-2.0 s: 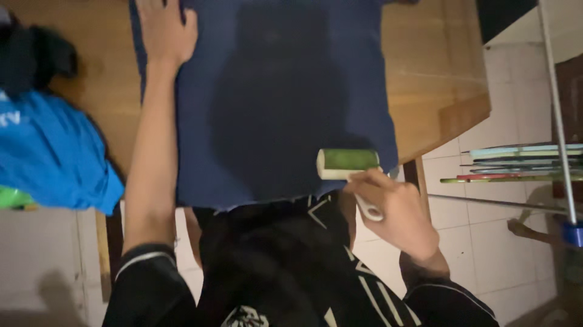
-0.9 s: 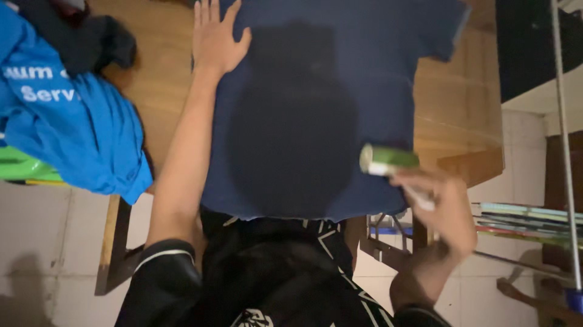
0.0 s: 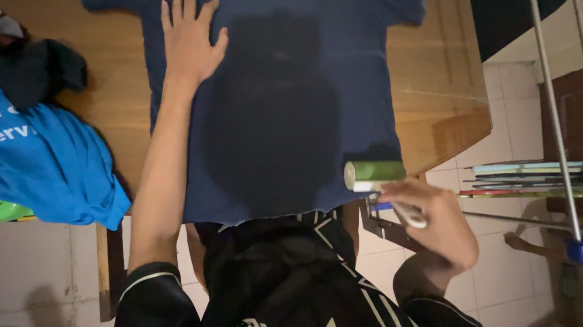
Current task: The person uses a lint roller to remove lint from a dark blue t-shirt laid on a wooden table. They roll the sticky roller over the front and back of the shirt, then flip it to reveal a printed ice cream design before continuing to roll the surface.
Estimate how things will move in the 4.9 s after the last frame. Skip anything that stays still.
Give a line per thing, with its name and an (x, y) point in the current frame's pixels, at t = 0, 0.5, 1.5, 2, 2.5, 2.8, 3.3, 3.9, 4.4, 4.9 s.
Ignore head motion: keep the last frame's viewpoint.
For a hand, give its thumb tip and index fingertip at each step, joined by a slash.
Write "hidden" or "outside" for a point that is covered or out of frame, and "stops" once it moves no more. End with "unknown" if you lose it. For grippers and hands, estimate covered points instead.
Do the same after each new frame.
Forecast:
green and white lint roller: (375, 178) (368, 47) (388, 53) (340, 200) (364, 178) (409, 177) (363, 141) (339, 168) (413, 98) (373, 91)
left hand: (222, 31)/(211, 2) (317, 100)/(324, 69) (317, 105)/(322, 74) (318, 107)/(324, 77) (320, 109)/(321, 75) (321, 109)/(323, 76) (323, 100)/(321, 74) (321, 102)/(321, 73) (323, 101)/(324, 72) (309, 74)/(316, 56)
right hand: (395, 205)/(379, 190) (378, 76)/(368, 65) (390, 64)/(382, 57) (373, 225)/(359, 219) (394, 178)/(388, 169) (438, 183)/(432, 173) (359, 168)/(354, 152) (338, 198)/(330, 175) (401, 123)/(397, 104) (363, 124)/(358, 109)

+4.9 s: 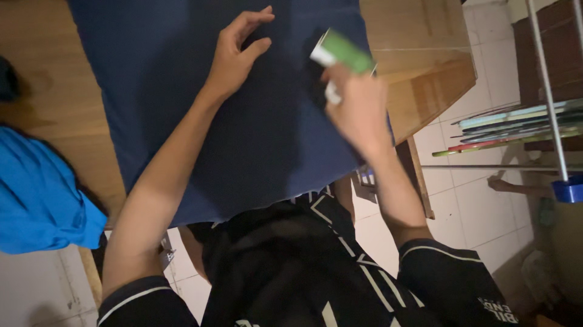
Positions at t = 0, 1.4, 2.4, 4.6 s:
green and white lint roller: (342, 56) outside outside outside
left hand: (268, 43)/(273, 20) (250, 38)/(244, 9) outside outside
right hand: (335, 95)/(326, 79) (340, 3)/outside outside outside

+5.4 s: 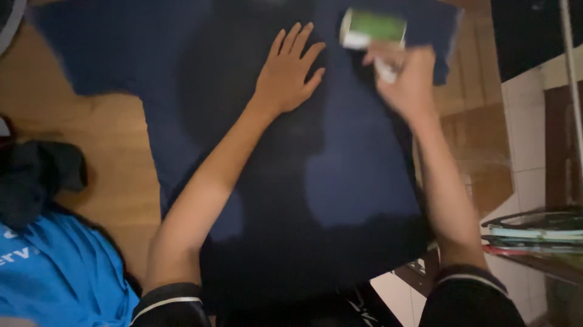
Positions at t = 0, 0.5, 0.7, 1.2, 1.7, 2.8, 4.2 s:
green and white lint roller: (373, 33) (375, 19) (382, 94) (366, 50) (387, 20) outside (357, 2)
left hand: (321, 72)/(320, 44) (322, 72)/(321, 44) (322, 72)/(321, 45) (325, 74)/(320, 42) (324, 70)/(320, 38) (329, 70)/(326, 39) (289, 39)/(280, 9)
right hand: (383, 66)/(370, 59) (410, 43)/(391, 33) (394, 126)/(383, 114) (380, 85)/(366, 74) (391, 23)/(381, 20) outside (375, 8)/(368, 2)

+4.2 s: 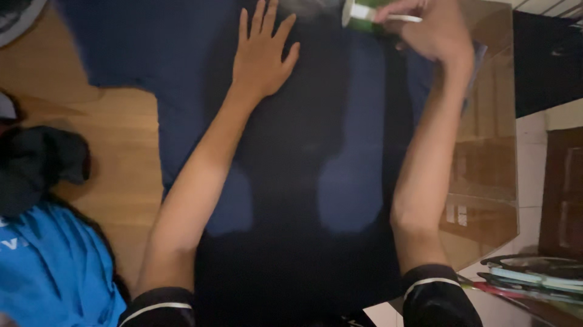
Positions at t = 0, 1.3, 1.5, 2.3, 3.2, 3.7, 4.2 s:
green and white lint roller: (369, 15) (392, 61) (399, 40) (339, 22) (336, 18) (359, 6) (382, 35)
left hand: (297, 46)/(290, 15) (295, 46)/(287, 16) (295, 46)/(286, 15) (295, 45)/(288, 14) (296, 48)/(282, 10) (297, 47)/(294, 19) (321, 70)/(320, 37)
right hand: (386, 22)/(379, 15) (420, 37)/(406, 35) (418, 26)/(411, 21) (359, 25)/(349, 25) (364, 23)/(347, 17) (384, 4)/(377, 3) (407, 19)/(397, 18)

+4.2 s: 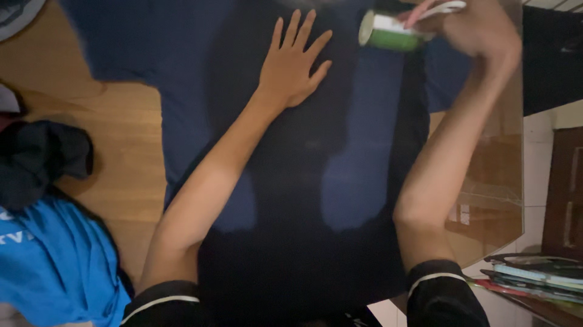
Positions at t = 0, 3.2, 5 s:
green and white lint roller: (391, 30) (402, 138) (410, 262)
left hand: (328, 65)/(329, 31) (345, 112)/(345, 107) unknown
right hand: (417, 14)/(407, 13) (414, 163)/(407, 154) (425, 295)/(410, 277)

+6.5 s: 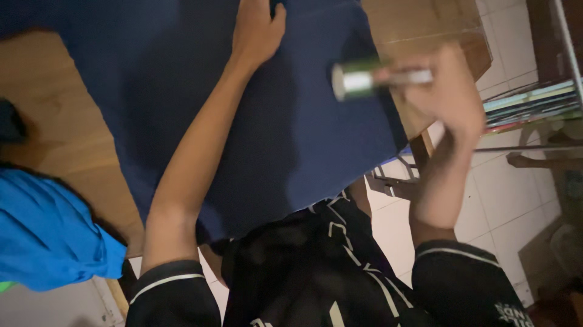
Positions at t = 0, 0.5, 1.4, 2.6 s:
green and white lint roller: (364, 79) (358, 40) outside outside
left hand: (281, 7)/(276, 8) (292, 22)/outside (289, 17)/outside (283, 13)/outside
right hand: (402, 83)/(382, 72) (376, 59)/(369, 54) outside outside

